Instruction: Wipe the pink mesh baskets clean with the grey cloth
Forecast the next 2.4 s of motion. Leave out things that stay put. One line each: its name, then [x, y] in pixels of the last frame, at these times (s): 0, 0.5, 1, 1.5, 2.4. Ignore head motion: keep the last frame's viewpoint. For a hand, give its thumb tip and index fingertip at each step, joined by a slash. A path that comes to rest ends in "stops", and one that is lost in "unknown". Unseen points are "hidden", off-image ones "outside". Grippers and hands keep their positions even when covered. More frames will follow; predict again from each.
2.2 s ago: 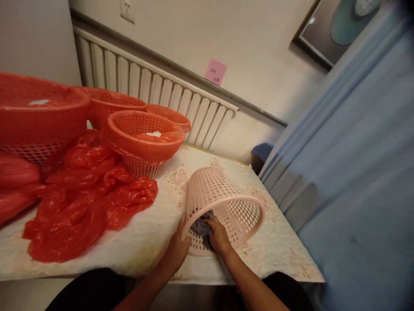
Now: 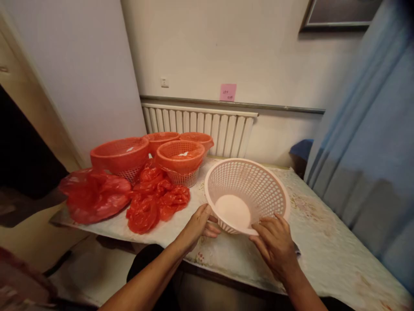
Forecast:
pink mesh basket: [245, 199] [241, 196] [241, 197] [239, 203] [264, 200]
red plastic bag: [144, 213] [144, 213] [138, 219] [137, 221] [204, 209]
left hand: [211, 206]/[215, 208] [154, 221]/[147, 210] [133, 235]/[133, 234] [132, 241]/[129, 231] [156, 242]/[158, 230]
right hand: [251, 236]/[251, 228] [252, 213]/[254, 213] [252, 211]/[255, 212] [255, 220]/[257, 217] [234, 229]/[236, 210]

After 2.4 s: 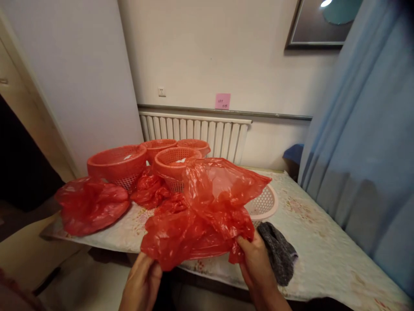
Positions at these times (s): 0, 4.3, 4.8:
red plastic bag: [204, 214] [246, 193] [243, 189]
left hand: [157, 249]/[158, 238] [242, 177]/[242, 177] unknown
right hand: [233, 233]/[234, 214] [260, 180]/[261, 177] [281, 186]/[282, 180]

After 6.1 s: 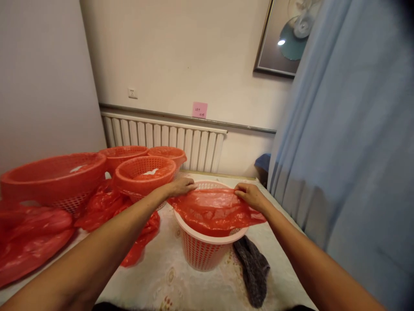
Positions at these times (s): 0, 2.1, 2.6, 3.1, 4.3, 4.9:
pink mesh basket: [207, 235] [207, 235] [207, 235] [207, 235] [209, 226] [210, 226]
left hand: [198, 189]/[191, 192] [184, 194]/[185, 191] unknown
right hand: [236, 194]/[236, 198] [246, 205]/[244, 200] [256, 215]/[260, 210] [257, 213]/[258, 210] [240, 244]/[244, 239] [248, 239]/[249, 235]

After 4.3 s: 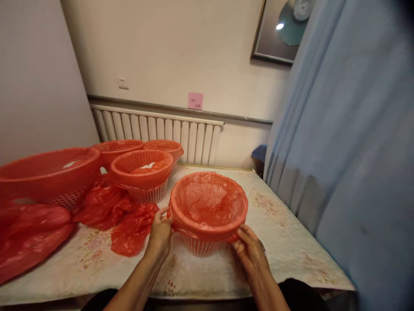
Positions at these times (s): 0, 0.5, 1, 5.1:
pink mesh basket: [207, 216] [208, 216] [209, 211] [230, 255]
red plastic bag: [208, 206] [210, 206] [209, 201] [230, 258]
left hand: [176, 217]/[172, 207] [179, 218]/[178, 211] [208, 231]/[205, 234] [193, 250]/[200, 219]
right hand: [237, 230]/[241, 226] [244, 226]/[246, 222] [217, 232]/[226, 235] unknown

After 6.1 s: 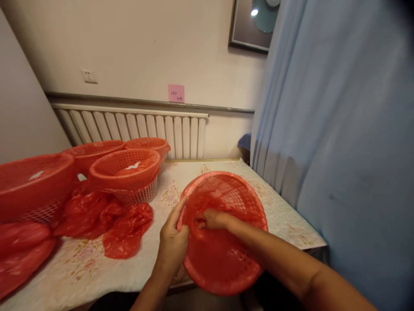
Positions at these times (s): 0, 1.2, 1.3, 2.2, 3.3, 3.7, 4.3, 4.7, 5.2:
pink mesh basket: [223, 231] [196, 204] [196, 205] [197, 206] [200, 206] [200, 207] [202, 208] [202, 207] [206, 201]
red plastic bag: [223, 232] [195, 196] [195, 197] [196, 197] [199, 198] [199, 199] [200, 198] [201, 198] [205, 194]
left hand: [185, 226]/[186, 198] [196, 223]/[196, 220] [203, 225]/[194, 229] [196, 224]/[193, 230] [204, 230]/[206, 221] [205, 230]/[202, 231] [200, 224]/[198, 227] [195, 225]/[193, 225] [210, 220]/[211, 220]

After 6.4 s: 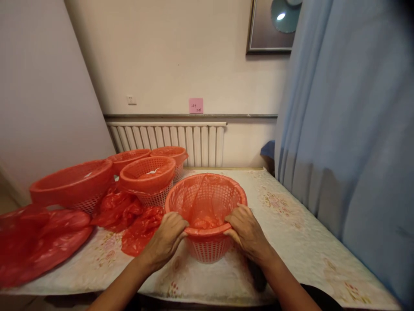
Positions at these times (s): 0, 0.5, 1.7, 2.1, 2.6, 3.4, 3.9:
left hand: [189, 233]/[190, 233] [200, 232]/[199, 236] [198, 238]/[203, 234] [184, 224]/[189, 217] [194, 227]/[196, 230] [188, 221]/[193, 225] [196, 227]/[201, 228]
right hand: [225, 233]/[226, 225] [218, 234]/[220, 230] [213, 240]/[217, 233] [227, 228]/[227, 220] [223, 231]/[225, 222] [227, 229]/[228, 219] [218, 234]/[221, 227]

